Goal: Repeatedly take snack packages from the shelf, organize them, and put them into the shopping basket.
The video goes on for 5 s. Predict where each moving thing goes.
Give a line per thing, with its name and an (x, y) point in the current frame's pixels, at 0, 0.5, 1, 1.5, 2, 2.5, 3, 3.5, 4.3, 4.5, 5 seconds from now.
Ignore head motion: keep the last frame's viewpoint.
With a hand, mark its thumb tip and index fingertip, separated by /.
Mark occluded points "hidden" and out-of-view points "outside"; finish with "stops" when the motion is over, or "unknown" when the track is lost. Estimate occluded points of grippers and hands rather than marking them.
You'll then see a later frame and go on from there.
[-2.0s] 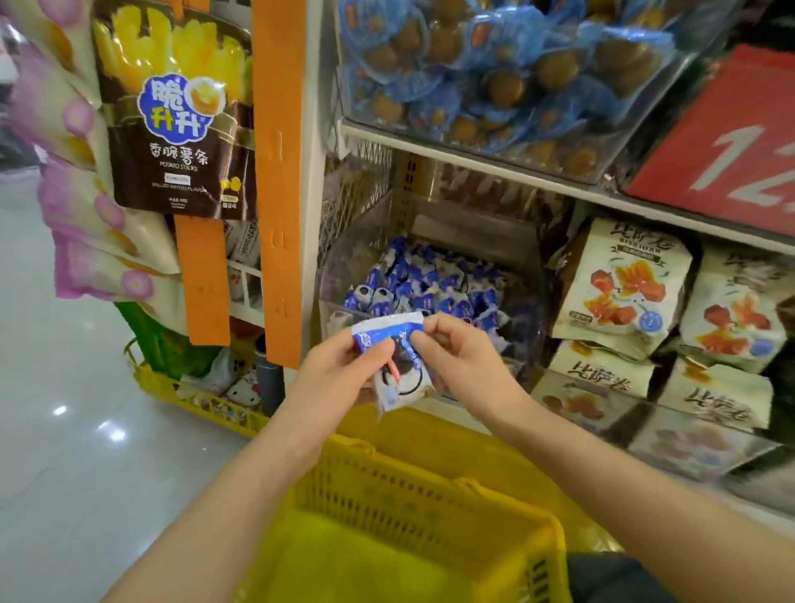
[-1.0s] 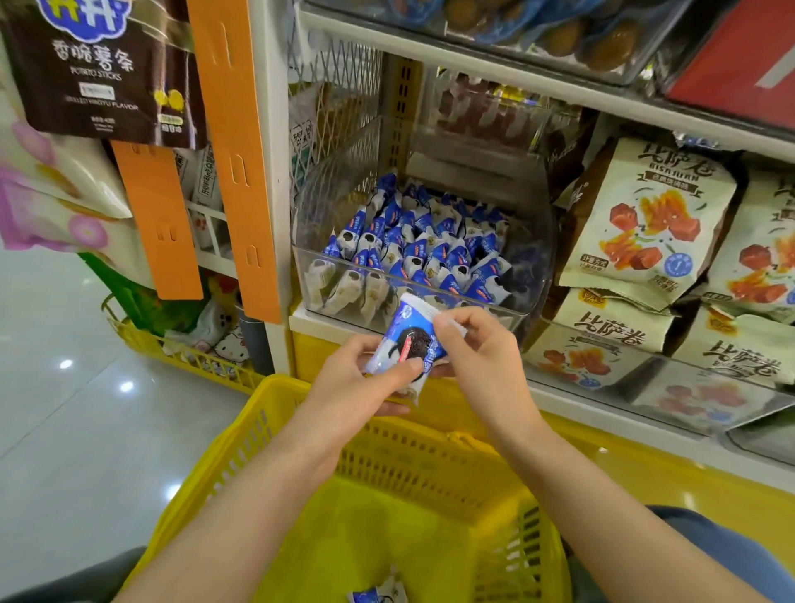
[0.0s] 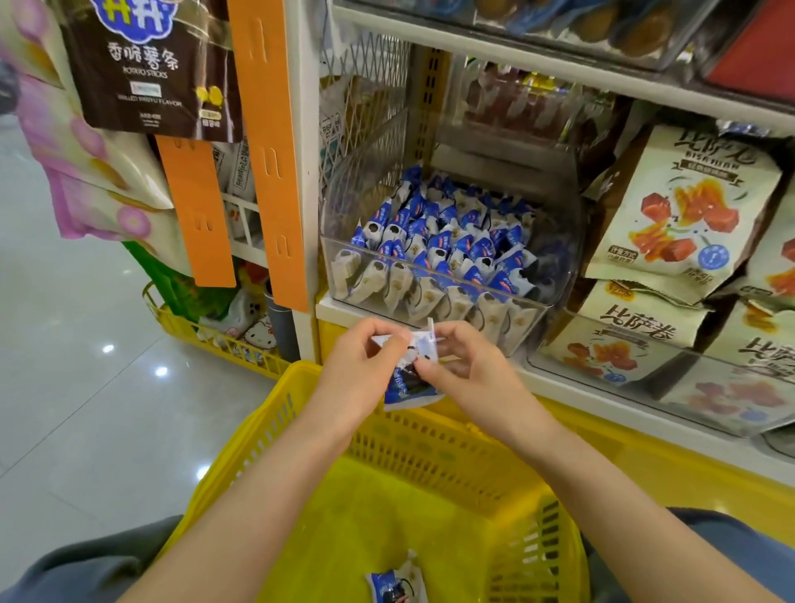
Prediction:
blue and white cookie packet: (409, 368) (407, 375) (412, 392) (431, 327) (400, 339) (418, 364) (413, 373) (433, 337) (435, 341) (428, 345) (403, 330)
left hand: (406, 326)/(411, 332) (406, 336)/(412, 339) (417, 334)/(422, 343) (402, 327)/(388, 331) (407, 337)/(407, 314) (426, 327)/(431, 320) (416, 317)/(429, 331) (417, 320)/(411, 317) (430, 343)/(428, 312) (411, 334)/(425, 308) (387, 324)/(416, 315)
right hand: (411, 357)/(414, 331) (404, 372)/(416, 361) (424, 343)/(422, 349) (462, 314)/(457, 316) (424, 352)/(425, 331) (438, 332)/(432, 341) (432, 340)/(428, 344) (443, 329)/(427, 324) (434, 336)/(426, 322) (426, 343)/(424, 320) (411, 352)/(407, 303)

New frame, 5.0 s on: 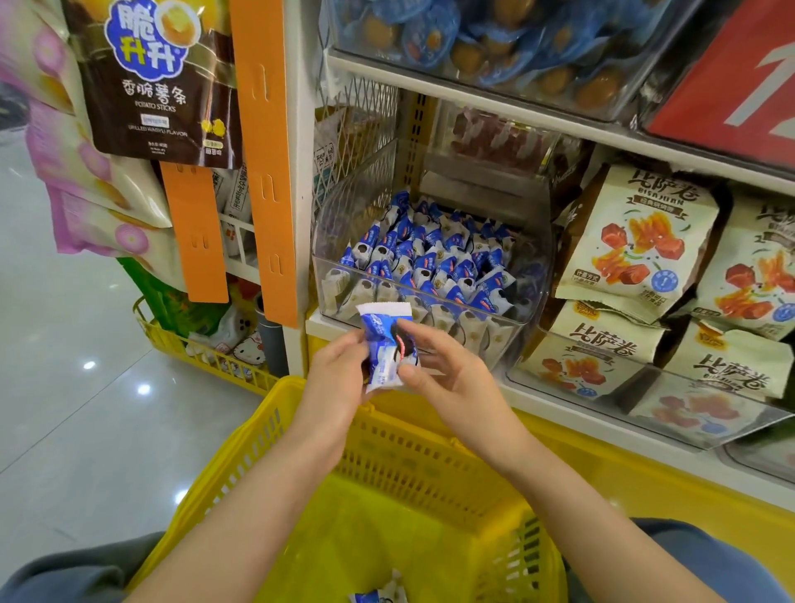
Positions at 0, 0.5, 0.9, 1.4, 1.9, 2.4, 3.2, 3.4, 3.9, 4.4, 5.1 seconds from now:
blue and white cookie packet: (388, 344) (410, 336) (342, 271) (329, 252) (312, 268) (363, 287) (406, 176) (393, 208) (391, 208) (378, 215) hidden
blue and white cookie packet: hidden hidden hidden hidden (416, 203) (372, 360) (342, 301) (358, 306) (361, 299) (367, 304) (386, 357)
left hand: (373, 339)/(400, 330) (410, 337)/(415, 323) (343, 270)/(348, 267) (324, 248)/(329, 249) (305, 261)/(316, 266) (396, 336)/(392, 315) (352, 291)/(349, 277) (363, 291)/(355, 278) (367, 285)/(356, 273) (369, 283)/(366, 271) (386, 312)/(395, 323)
right hand: (395, 365)/(392, 319) (425, 333)/(410, 328) (417, 219)/(408, 217) (405, 217)/(415, 236) (446, 178)/(435, 186) (384, 282)/(389, 296) (404, 171)/(413, 194) (389, 201)/(403, 205) (380, 215)/(394, 218) (381, 186)/(383, 191) (396, 327)/(392, 336)

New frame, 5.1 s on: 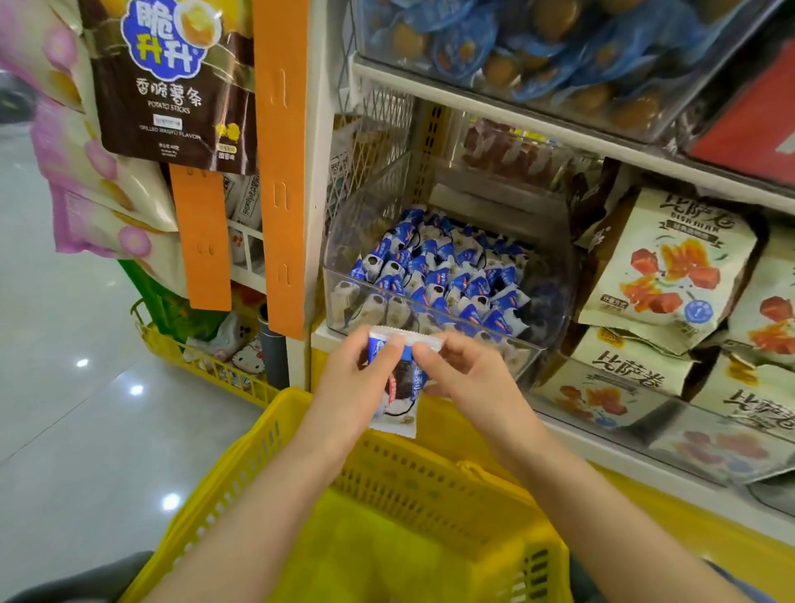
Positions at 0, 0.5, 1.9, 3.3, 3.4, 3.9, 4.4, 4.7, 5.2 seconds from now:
blue and white cookie packet: (399, 379) (420, 374) (426, 407) (416, 361) (414, 366) (405, 372) (422, 364) (410, 368) (432, 364)
left hand: (401, 332)/(409, 343) (428, 345)/(429, 346) (416, 340)/(418, 363) (432, 370)/(415, 344) (428, 370)/(414, 350) (386, 343)/(397, 351) (418, 342)/(439, 351) (410, 348)/(427, 353) (436, 366)/(432, 332)
right hand: (411, 348)/(406, 358) (438, 338)/(435, 342) (422, 353)/(421, 359) (431, 350)/(430, 367) (422, 356)/(429, 371) (400, 367)/(407, 350) (400, 373)/(434, 327) (423, 350)/(416, 348) (453, 324)/(427, 337)

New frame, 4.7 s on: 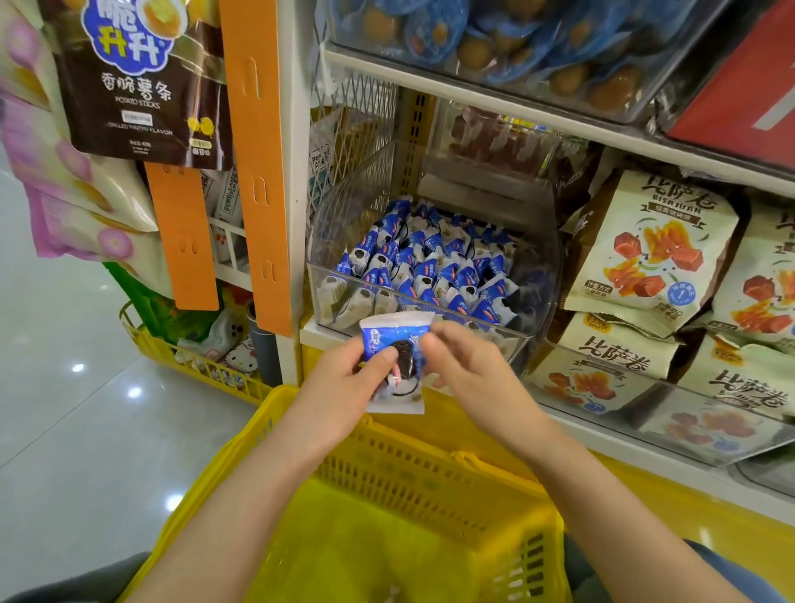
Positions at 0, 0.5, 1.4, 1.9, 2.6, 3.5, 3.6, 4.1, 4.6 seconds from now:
blue and white cookie packet: (396, 361) (418, 355) (335, 303) (317, 296) (326, 312) (371, 334) (382, 306) (425, 217) (413, 228)
blue and white cookie packet: hidden hidden hidden hidden (410, 225) (326, 384) (323, 373) (308, 307) (319, 304)
left hand: (396, 340)/(412, 345) (421, 357)/(417, 323) (334, 292)/(329, 288) (315, 284)/(310, 279) (327, 290)/(330, 297) (355, 346)/(374, 340) (340, 337)/(360, 334) (306, 276)/(316, 277) (316, 270)/(316, 273)
right hand: (408, 342)/(401, 340) (438, 314)/(413, 329) (417, 209)/(414, 210) (401, 236)/(424, 251) (418, 194)/(425, 200) (360, 333)/(351, 348) (383, 288)/(374, 307) (421, 204)/(436, 220) (409, 225)/(422, 230)

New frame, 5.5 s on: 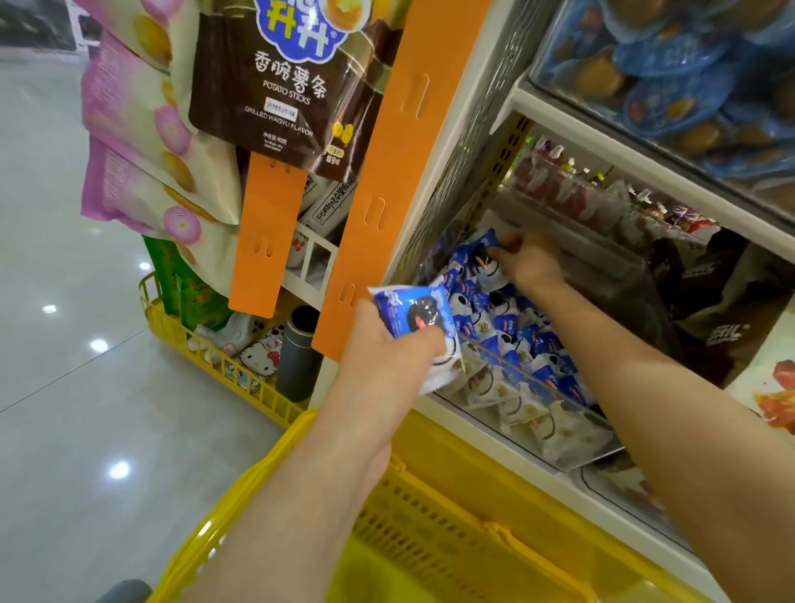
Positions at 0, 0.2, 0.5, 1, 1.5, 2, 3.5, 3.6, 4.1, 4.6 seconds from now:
blue and white cookie packet: (420, 333) (417, 305) (414, 305) (428, 312) (490, 381) (502, 515) (504, 512) (503, 514) (516, 476) (511, 451)
left hand: (442, 336)/(420, 297) (432, 311)/(406, 271) (430, 309)/(404, 274) (442, 316)/(420, 282) (497, 406)/(487, 348) (506, 436)/(513, 469) (522, 454)/(533, 464) (515, 457)/(528, 467) (530, 456)/(506, 443) (485, 449)/(461, 410)
right hand: (486, 245)/(494, 248) (473, 252)/(487, 263) (470, 269)/(485, 274) (473, 258)/(474, 273) (527, 341)/(500, 363) (523, 453)/(514, 454) (535, 460)/(518, 471) (530, 460)/(529, 472) (554, 444)/(540, 448) (551, 451)/(553, 436)

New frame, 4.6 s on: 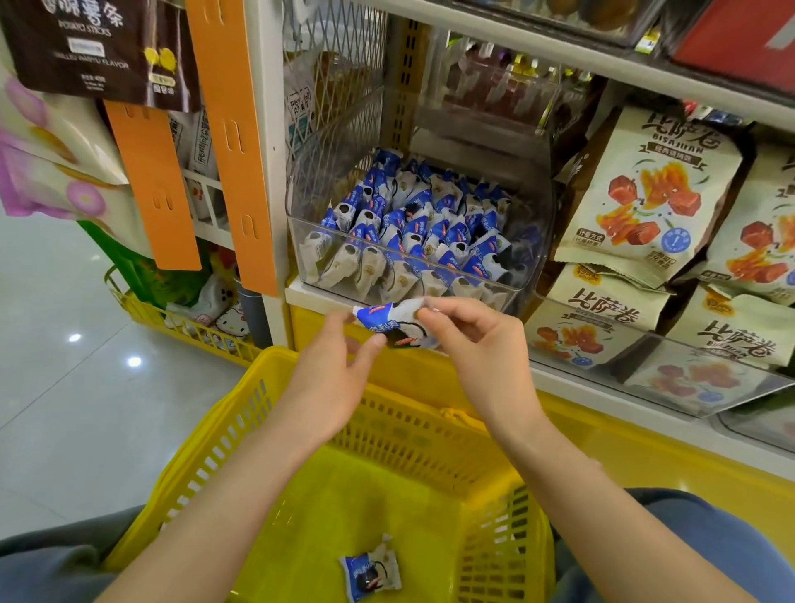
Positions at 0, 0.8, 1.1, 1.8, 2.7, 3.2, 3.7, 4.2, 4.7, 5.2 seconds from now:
blue and white cookie packet: (397, 322) (395, 344) (391, 348) (395, 345) (402, 328) (398, 309) (419, 340) (401, 281) (324, 250) (318, 244)
left hand: (382, 328)/(366, 304) (385, 327)/(385, 277) (416, 348)/(397, 292) (376, 317)/(387, 311) (387, 314)/(394, 316) (357, 304)/(364, 311) (407, 332)/(407, 316) (397, 307)/(390, 290) (308, 237)/(311, 226) (300, 228)/(307, 222)
right hand: (419, 309)/(413, 294) (409, 316)/(406, 324) (404, 321)/(413, 332) (392, 327)/(400, 298) (371, 360)/(400, 289) (436, 295)/(427, 296) (435, 294)/(425, 297) (433, 286)/(426, 292) (404, 159)/(406, 153) (402, 198)/(428, 213)

